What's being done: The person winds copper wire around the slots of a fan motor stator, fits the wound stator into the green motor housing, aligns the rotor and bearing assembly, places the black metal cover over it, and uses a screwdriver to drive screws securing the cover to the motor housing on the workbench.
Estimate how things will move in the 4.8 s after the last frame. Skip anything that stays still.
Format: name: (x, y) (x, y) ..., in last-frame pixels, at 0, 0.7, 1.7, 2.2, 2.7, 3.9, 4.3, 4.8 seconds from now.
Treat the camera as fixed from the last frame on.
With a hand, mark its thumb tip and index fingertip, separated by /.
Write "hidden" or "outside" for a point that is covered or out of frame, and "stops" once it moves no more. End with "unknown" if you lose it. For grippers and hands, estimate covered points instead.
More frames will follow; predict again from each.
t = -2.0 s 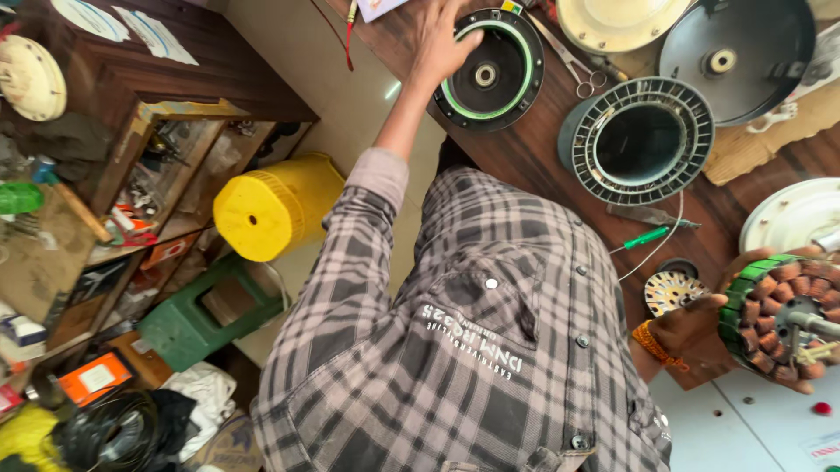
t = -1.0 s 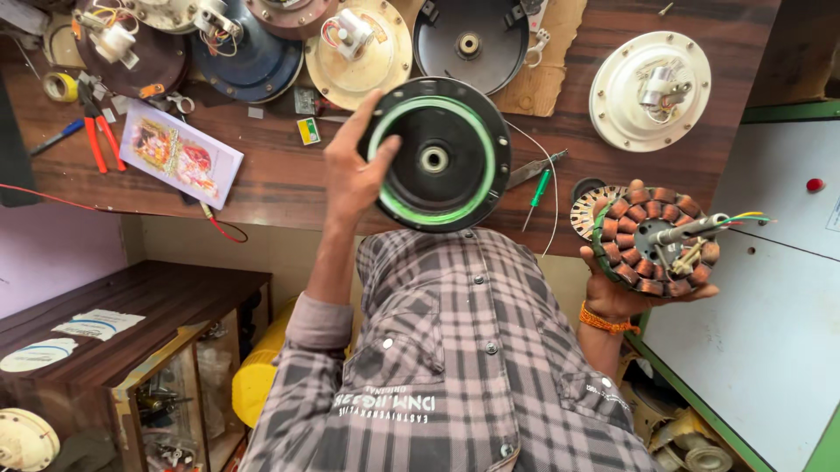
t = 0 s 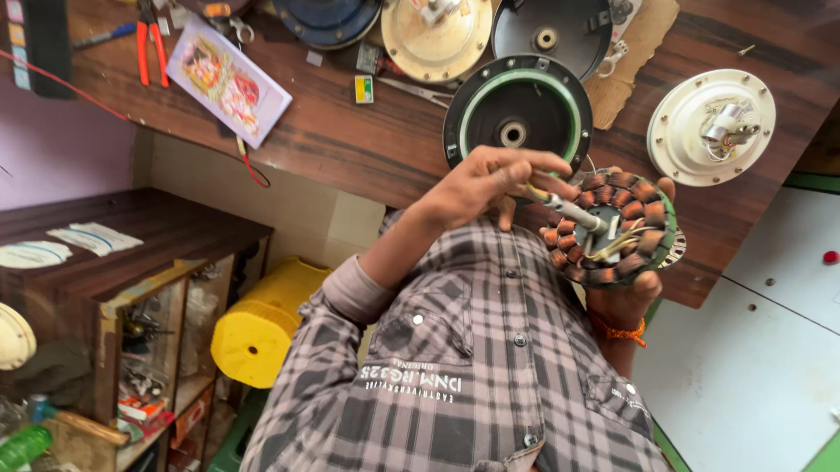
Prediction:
black motor housing with green ring: (516, 125) (516, 125) (516, 125) (516, 125) (497, 151) hidden (495, 165) (475, 154)
copper-wound stator with shaft: (609, 228) (620, 235) (642, 176) (583, 183) (579, 157) (582, 163) (578, 163) (572, 161)
left hand: (526, 164)/(564, 166) (534, 184)/(550, 182) (566, 129)/(557, 127) unknown
right hand: (651, 279)/(655, 192) (667, 268)/(671, 188) (634, 196)/(709, 133) (578, 197)/(651, 147) (553, 176)/(628, 117) (563, 184)/(611, 135) (571, 197)/(607, 152) (547, 194)/(602, 119)

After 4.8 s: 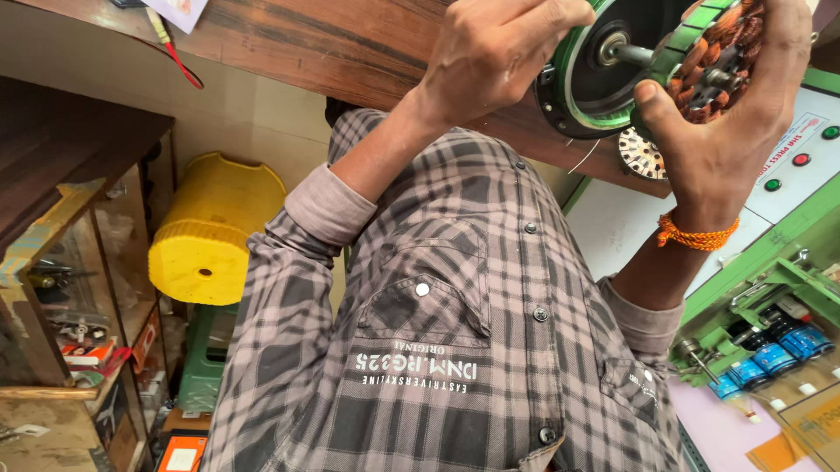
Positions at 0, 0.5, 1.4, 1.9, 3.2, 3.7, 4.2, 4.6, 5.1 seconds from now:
black motor housing with green ring: (612, 55) (631, 48) (585, 40) (592, 29) (575, 20) stops
copper-wound stator with shaft: (702, 63) (627, 50) (568, 51) (576, 36) (588, 26) stops
left hand: (560, 28)/(581, 15) (521, 10)/outside (533, 50)/outside (558, 12)/outside (386, 87)/(388, 58) (392, 85)/(397, 54) (386, 93)/(388, 64) (406, 99)/(409, 70) (447, 69)/(460, 43)
right hand: (627, 97)/outside (729, 77)/outside (576, 71)/outside (566, 67)/outside outside outside outside (526, 1)/outside (652, 64)/(675, 65)

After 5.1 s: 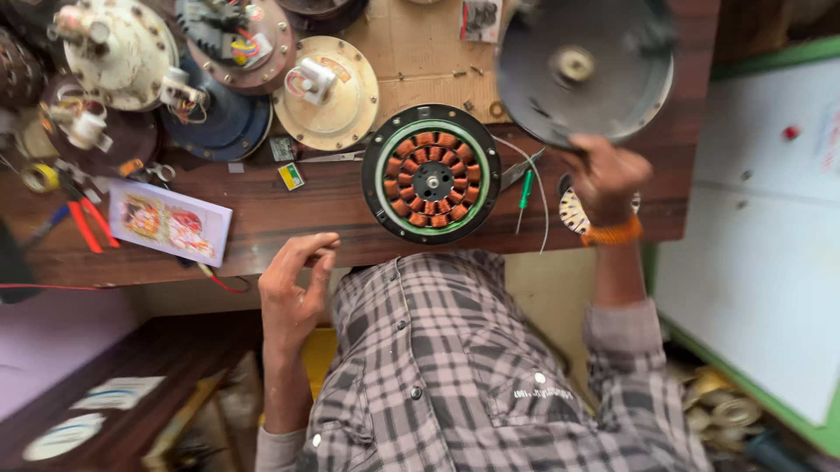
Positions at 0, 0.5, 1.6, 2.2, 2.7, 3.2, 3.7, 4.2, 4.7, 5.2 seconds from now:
black motor housing with green ring: (432, 174) (432, 174) (402, 188) (410, 165) (410, 165) (410, 165) (410, 165) (410, 165) hidden hidden
copper-wound stator with shaft: (432, 180) (432, 180) (400, 194) (413, 175) (413, 175) (413, 175) (413, 175) (413, 175) hidden hidden
round black metal cover: (584, 66) (491, 214) outside (151, 309) (233, 262) (414, 233) (486, 183) (490, 174) (460, 156) (462, 157)
left hand: (336, 251)/(336, 233) (420, 254)/(448, 174) (131, 388)/(93, 327) (185, 346)/(189, 286) (204, 312)/(179, 273) (288, 275)/(311, 206) (437, 259)/(428, 200) (439, 218)/(427, 186) (403, 202)/(409, 188) (408, 198)/(406, 188)
right hand: (557, 153)/(579, 145) (514, 323)/(533, 312) (429, 224)/(433, 187) (461, 109)/(462, 98) (433, 188)/(430, 172) (464, 243)/(463, 227) (546, 239)/(545, 173) (530, 218)/(541, 155) (501, 187)/(512, 133) (503, 186)/(532, 117)

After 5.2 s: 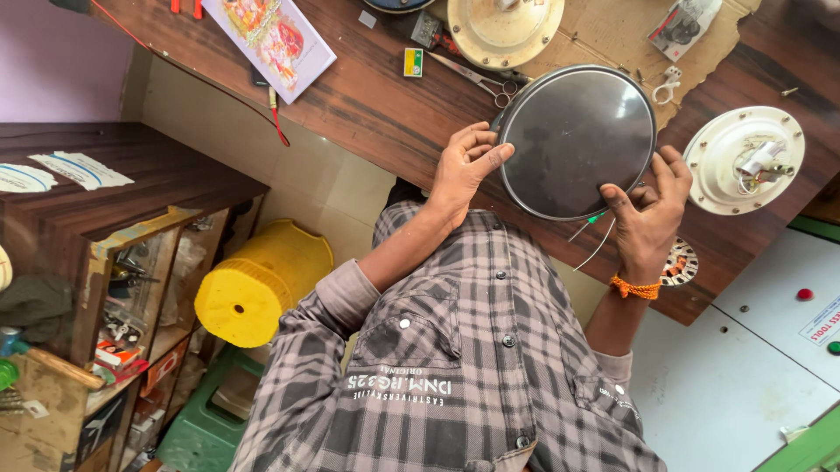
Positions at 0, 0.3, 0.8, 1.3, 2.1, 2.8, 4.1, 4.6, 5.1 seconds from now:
round black metal cover: (576, 143) (576, 143) (557, 140) (557, 141) (568, 136) (571, 133) (565, 135) stops
left hand: (507, 149)/(503, 140) (508, 150)/(504, 140) (499, 145)/(496, 134) (497, 134)/(499, 118) (508, 155)/(504, 124) (506, 149)/(508, 117) (505, 138)/(503, 138) (502, 130)/(506, 119) (504, 138)/(500, 124)
right hand: (603, 187)/(657, 146) (598, 168)/(656, 123) (552, 127)/(597, 71) (595, 115)/(623, 75) (611, 80)/(624, 60) (615, 80)/(628, 58) (609, 80)/(624, 57) stops

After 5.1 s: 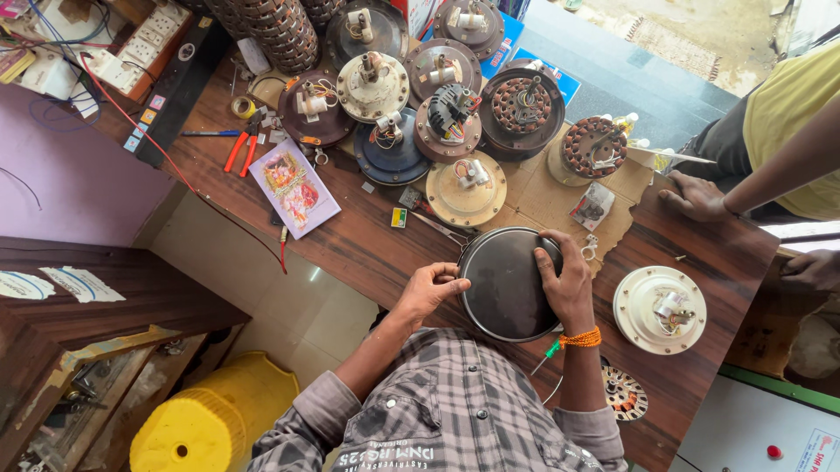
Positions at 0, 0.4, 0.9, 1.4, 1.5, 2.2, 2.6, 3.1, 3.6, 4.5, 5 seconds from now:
round black metal cover: (512, 285) (513, 284) (512, 282) (512, 282) (513, 283) (514, 283) (516, 283) (515, 282) (512, 285) (563, 300) (580, 345)
left hand: (466, 284)/(464, 274) (466, 274)/(468, 263) (466, 282)/(464, 275) (467, 291)/(463, 285) (468, 291)/(464, 285) (468, 270)/(468, 262) (472, 267)/(471, 257) (472, 261)/(473, 255) (471, 260)/(473, 255) (528, 325)/(516, 295) (526, 351)/(518, 322)
right hand: (538, 249)/(546, 233) (544, 254)/(553, 238) (537, 248)/(544, 231) (534, 245)/(538, 226) (534, 245)/(538, 226) (545, 265)/(555, 241) (545, 265)/(557, 242) (547, 270)/(562, 247) (545, 272)/(560, 251) (594, 324)/(608, 301) (632, 364)/(652, 348)

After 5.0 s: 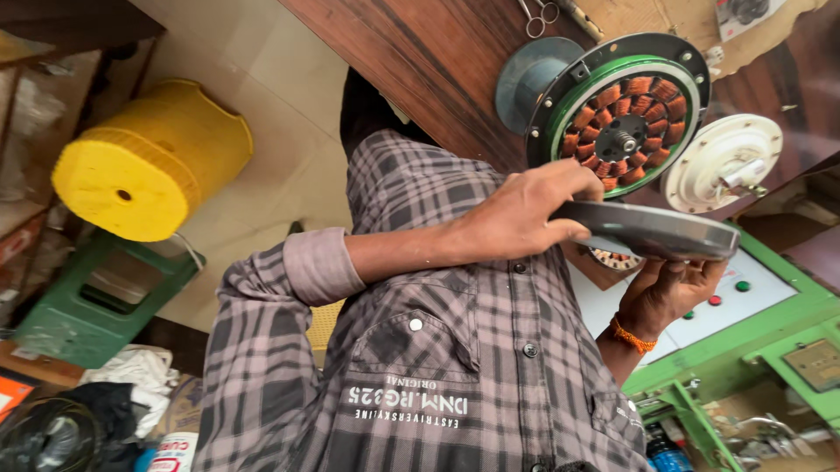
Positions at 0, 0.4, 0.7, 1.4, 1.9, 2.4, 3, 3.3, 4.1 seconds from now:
round black metal cover: (643, 231) (655, 123) (645, 129) (683, 339) (706, 298) (648, 169) (602, 139) (600, 134) (589, 121)
left hand: (585, 238)/(592, 198) (587, 105)/(578, 75) (581, 109)/(568, 81) (566, 342)/(587, 292) (603, 313)/(615, 256) (616, 145)/(605, 112) (605, 78)/(581, 61) (594, 71)/(570, 60) (558, 63)/(543, 48)
right hand: (684, 260)/(707, 236) (722, 163)/(750, 129) (715, 160)/(745, 125) (760, 369)/(777, 328) (752, 333)/(781, 279) (697, 225)/(682, 222) (644, 188)/(662, 167) (662, 169)/(671, 149) (635, 147)/(674, 116)

